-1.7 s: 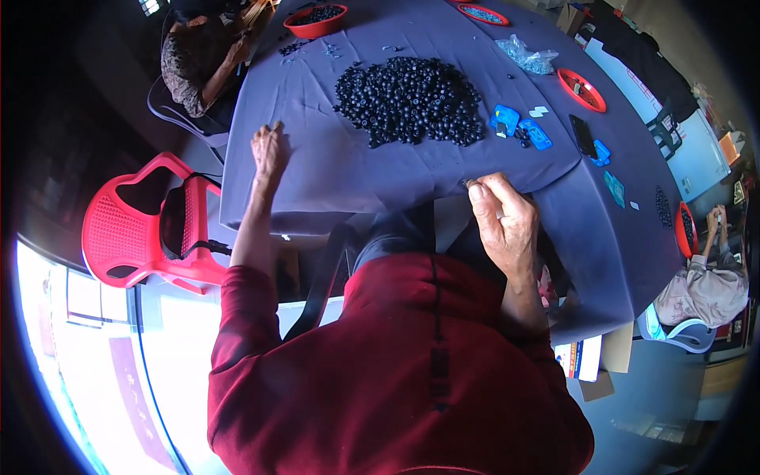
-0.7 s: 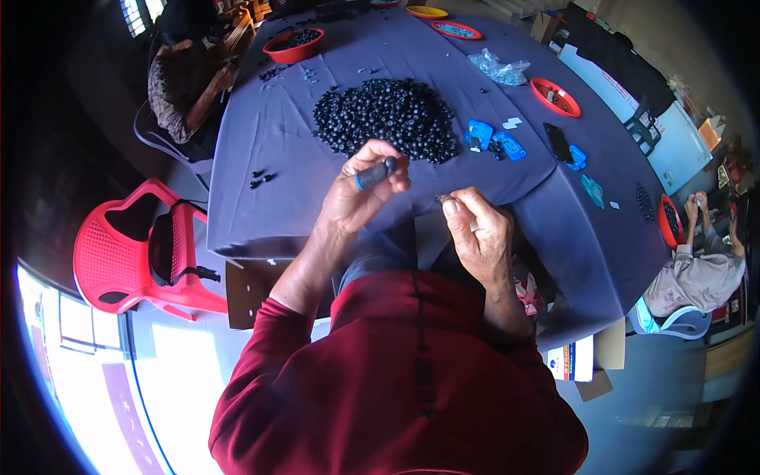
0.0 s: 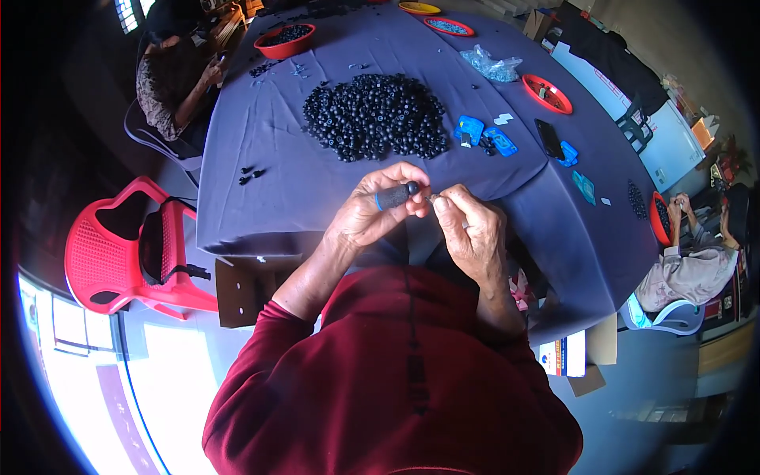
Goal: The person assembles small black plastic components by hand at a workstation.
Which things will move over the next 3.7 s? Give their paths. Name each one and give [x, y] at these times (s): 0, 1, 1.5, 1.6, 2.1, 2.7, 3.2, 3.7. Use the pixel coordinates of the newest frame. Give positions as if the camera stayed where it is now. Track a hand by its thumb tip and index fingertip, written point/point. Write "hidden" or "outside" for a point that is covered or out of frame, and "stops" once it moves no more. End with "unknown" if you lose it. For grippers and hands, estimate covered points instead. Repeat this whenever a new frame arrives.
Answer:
small black plastic component: [412, 188] [421, 199] [420, 207] [422, 208] [422, 206] [413, 201] [415, 206] [419, 207]
left hand: [402, 191]/[421, 182] [408, 202]/[425, 196] [405, 204]/[425, 207] [405, 205]/[426, 207] [407, 200]/[426, 199] [396, 201]/[419, 207] [406, 205]/[419, 205] [407, 216]/[424, 201]

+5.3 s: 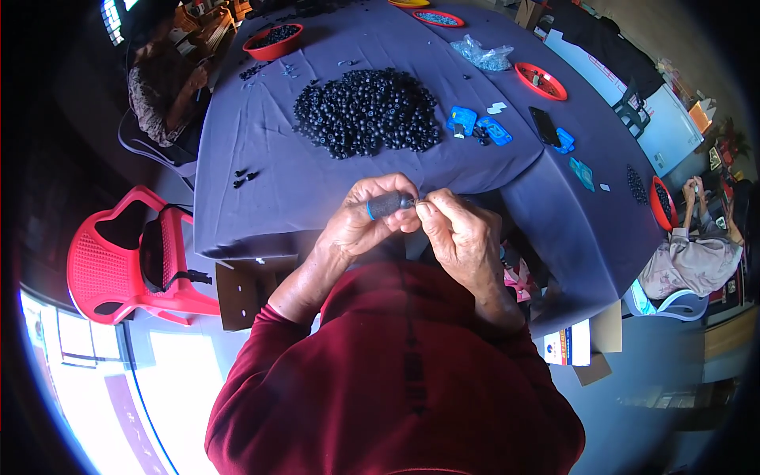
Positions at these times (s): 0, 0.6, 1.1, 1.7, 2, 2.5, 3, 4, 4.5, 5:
small black plastic component: [406, 202] [407, 195] [366, 173] hidden hidden hidden hidden hidden hidden hidden
small black plastic component: hidden hidden hidden hidden hidden hidden [384, 164] [406, 173] [410, 182] [411, 201]
small metal hand tool: [418, 202] [413, 203] [418, 197] [406, 203] [400, 206] [403, 198] [422, 184] [421, 187] [423, 184] [428, 199]
left hand: [386, 202]/[414, 201] [392, 196]/[410, 195] [351, 176]/[357, 171] [246, 176]/[238, 170] [336, 160]/[333, 154] [337, 155]/[333, 149] [374, 161]/[392, 158] [402, 175]/[406, 165] [407, 185]/[410, 166] [396, 198]/[418, 188]

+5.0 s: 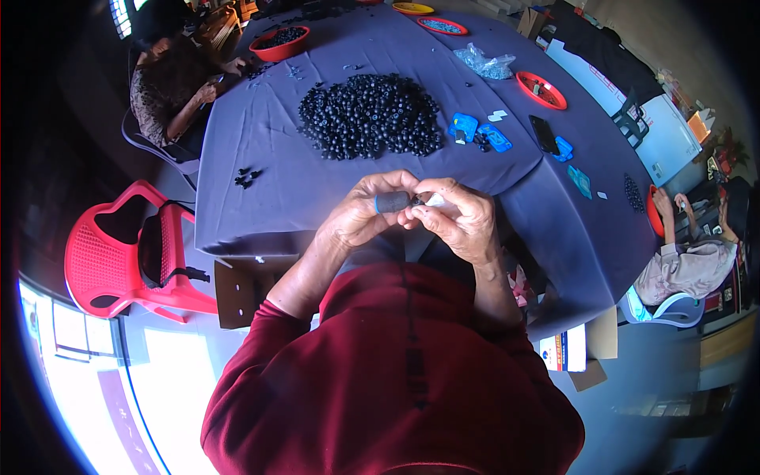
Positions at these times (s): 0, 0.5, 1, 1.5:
small metal hand tool: [431, 201] [446, 195] [430, 202] [429, 200]
right hand: [418, 210]/[415, 191] [449, 197]/[449, 195] [438, 204]/[436, 207] [437, 203]/[437, 208]

